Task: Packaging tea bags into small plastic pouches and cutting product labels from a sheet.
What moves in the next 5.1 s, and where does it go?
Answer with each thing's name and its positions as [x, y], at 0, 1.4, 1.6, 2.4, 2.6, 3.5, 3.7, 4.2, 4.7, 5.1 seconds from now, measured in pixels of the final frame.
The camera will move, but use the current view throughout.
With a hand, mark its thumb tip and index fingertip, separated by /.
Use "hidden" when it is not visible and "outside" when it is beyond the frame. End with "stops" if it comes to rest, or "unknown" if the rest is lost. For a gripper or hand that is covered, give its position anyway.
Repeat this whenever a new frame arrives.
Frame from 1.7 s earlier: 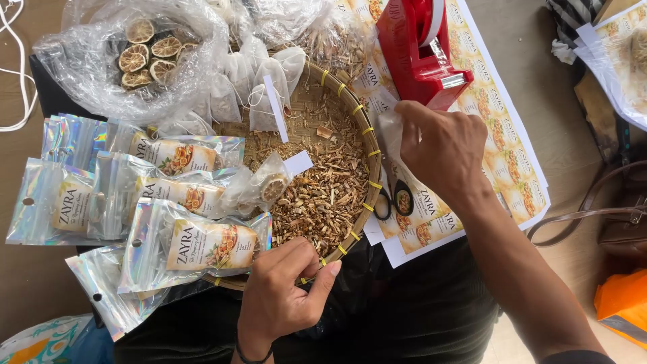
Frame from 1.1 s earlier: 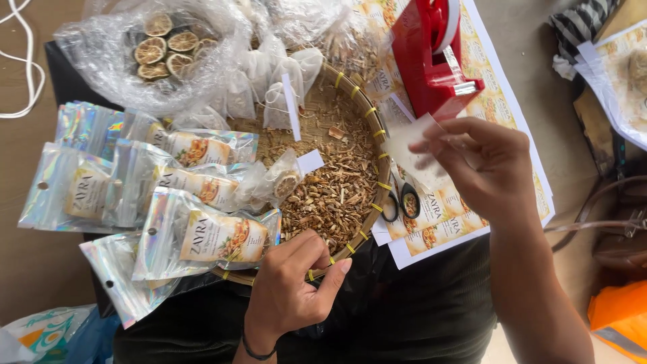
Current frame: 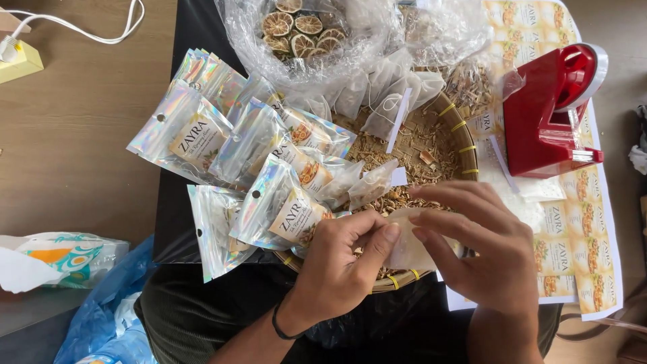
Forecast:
small clear plastic pouch: [409, 239] [394, 232] [395, 232] [386, 247] [387, 246] [394, 244] [398, 247] [403, 255] [393, 250] [387, 251]
left hand: [395, 233]/[395, 253] [385, 235]/[384, 237] [385, 233]/[382, 235] [379, 266]/[398, 214] [372, 267]/[398, 215] [377, 272]/[404, 218] [384, 276]/[407, 219] [390, 285]/[414, 229] [385, 277]/[413, 226] [381, 279]/[413, 233]
right hand: [412, 238]/[412, 221] [405, 237]/[397, 232] [398, 244]/[394, 240] [409, 249]/[408, 248] [407, 251]/[405, 251] [396, 271]/[402, 268] [397, 276]/[399, 270] [393, 289]/[381, 269] [394, 277]/[392, 274] [378, 274]/[393, 279]

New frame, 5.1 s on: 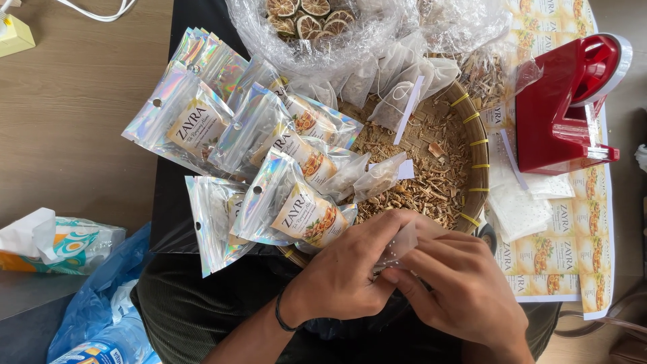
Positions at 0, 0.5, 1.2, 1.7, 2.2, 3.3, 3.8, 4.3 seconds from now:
white paper strip: [408, 110] [408, 110] [429, 117] [436, 157] stops
filled white tea bag: [394, 105] [394, 105] [394, 105] [394, 105] [396, 107] [471, 141] [456, 161] [466, 183]
left hand: [391, 278]/[429, 232] [406, 271]/[418, 238] [401, 282]/[415, 237] [401, 271]/[406, 239] [398, 271]/[407, 236] [408, 270]/[417, 230] [412, 272]/[422, 228] [408, 269]/[422, 223]
right hand: [387, 273]/[403, 278] [448, 109]/[449, 69] [467, 103]/[462, 93] [486, 133]/[493, 109] [416, 102]/[415, 71] [491, 151]/[505, 122] [472, 169]/[487, 144] [484, 203]/[505, 176]

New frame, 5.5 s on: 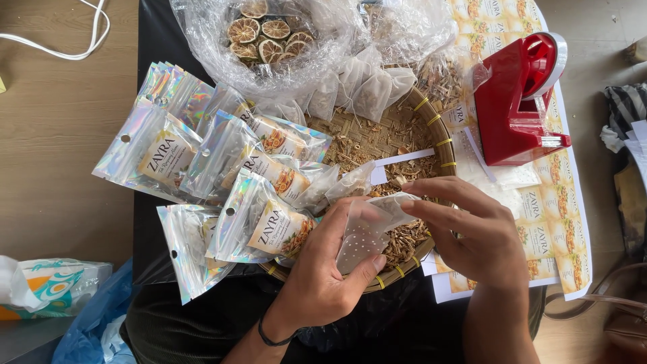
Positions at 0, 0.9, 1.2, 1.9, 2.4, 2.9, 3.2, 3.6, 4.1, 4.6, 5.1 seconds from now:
small clear plastic pouch: [362, 238] [363, 237] [367, 237] [366, 248] [373, 248] [375, 249] [374, 246] [375, 245] [375, 246] [372, 248] [369, 248]
filled white tea bag: [389, 211] [458, 222] [441, 249] [400, 235] [400, 235] [419, 227] [410, 230] [407, 237] [399, 247] [391, 244] [376, 248]
left hand: [377, 263]/[378, 225] [377, 262]/[382, 216] [380, 265]/[386, 220] [381, 272]/[390, 224] [388, 277]/[393, 227] [387, 278]/[392, 225] [387, 275]/[388, 220] [387, 276]/[389, 217] [385, 276]/[386, 218] stops
right hand: [423, 218]/[407, 211] [473, 242]/[474, 219] [454, 271]/[469, 254] [409, 243]/[419, 219] [416, 232]/[427, 206] [438, 220]/[464, 218] [423, 225]/[448, 228] [413, 235]/[442, 232] [406, 246]/[432, 246] [410, 234]/[428, 224] [383, 246]/[395, 235]

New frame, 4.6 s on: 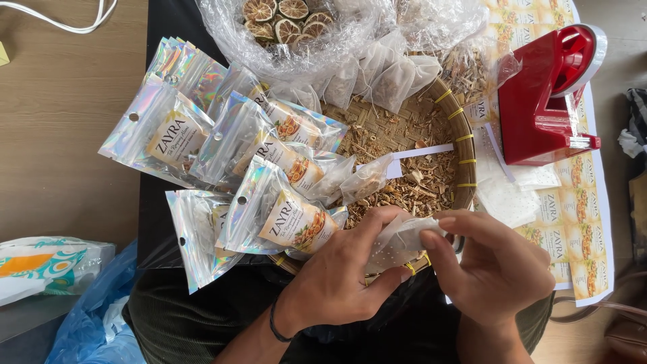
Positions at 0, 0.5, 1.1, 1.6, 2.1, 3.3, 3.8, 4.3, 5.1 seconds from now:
filled white tea bag: [406, 241] [390, 244] [384, 250] [373, 252] [369, 259] [371, 256] [367, 254] stops
left hand: [403, 277]/[407, 215] [403, 277]/[406, 219] [408, 274]/[405, 213] [394, 273]/[398, 213] [391, 278]/[396, 219] [372, 283]/[384, 235] stops
right hand: [428, 231]/[450, 222] [399, 243]/[414, 233] [396, 268]/[396, 236] [383, 280]/[381, 243] [388, 268]/[389, 256] [307, 53]/[309, 18] [299, 61]/[292, 29] [297, 23]/outside outside

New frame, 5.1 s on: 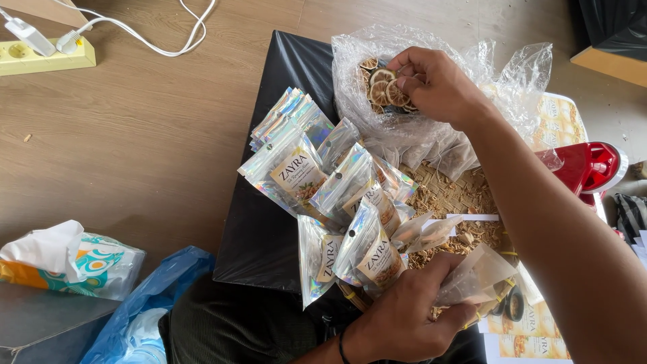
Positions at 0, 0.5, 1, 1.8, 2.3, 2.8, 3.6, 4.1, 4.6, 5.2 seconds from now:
small clear plastic pouch: [475, 276] [475, 278] [475, 279] [476, 277] [468, 275] [468, 271] [453, 260] [459, 266] [461, 268] [466, 269]
filled white tea bag: [458, 286] [458, 288] [459, 288] [459, 287] [451, 285] [452, 281] [446, 272] [452, 277] [455, 278] [459, 279]
dried lime slice: hidden hidden hidden [404, 83] [386, 90] [381, 94] [505, 234] [494, 271] [495, 266] [499, 269]
left hand: [465, 311]/[469, 271] [465, 312]/[467, 270] [463, 313]/[466, 270] [463, 312]/[466, 269] [459, 308]/[464, 273] [460, 306]/[464, 266] [465, 302]/[465, 258] [470, 307]/[468, 264] [472, 304]/[473, 265] [477, 309]/[480, 269]
right hand: [402, 84]/[389, 73] [410, 90]/[387, 83] [377, 114]/[369, 87] [398, 96]/[392, 83] [382, 99]/[380, 84] [380, 93]/[383, 91] [512, 251]/[521, 236] [496, 287]/[513, 275] [498, 274]/[505, 269] [519, 274]/[520, 266]

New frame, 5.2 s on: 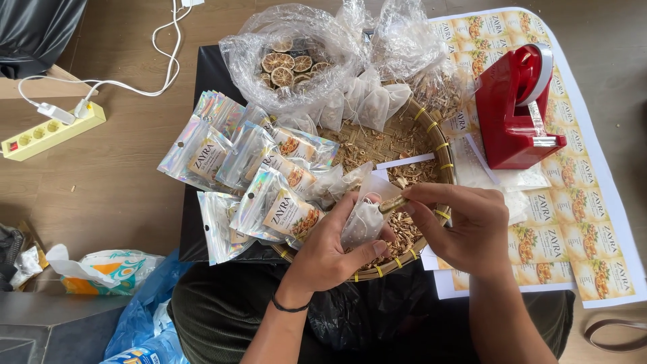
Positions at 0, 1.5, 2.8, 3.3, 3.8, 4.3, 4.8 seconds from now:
dried lime slice: [392, 204] [385, 219] [374, 226] [374, 229] [366, 233] stops
left hand: [382, 245]/[383, 209] [387, 244]/[386, 209] [382, 242]/[382, 206] [384, 247]/[382, 206] [378, 248]/[379, 205] [368, 244]/[377, 197] [371, 248]/[376, 200]
right hand: [415, 205]/[406, 196] [397, 210]/[379, 205] [385, 224]/[379, 222] [388, 230]/[378, 225] [384, 233]/[373, 233] [382, 233]/[382, 225] [392, 231]/[378, 227]

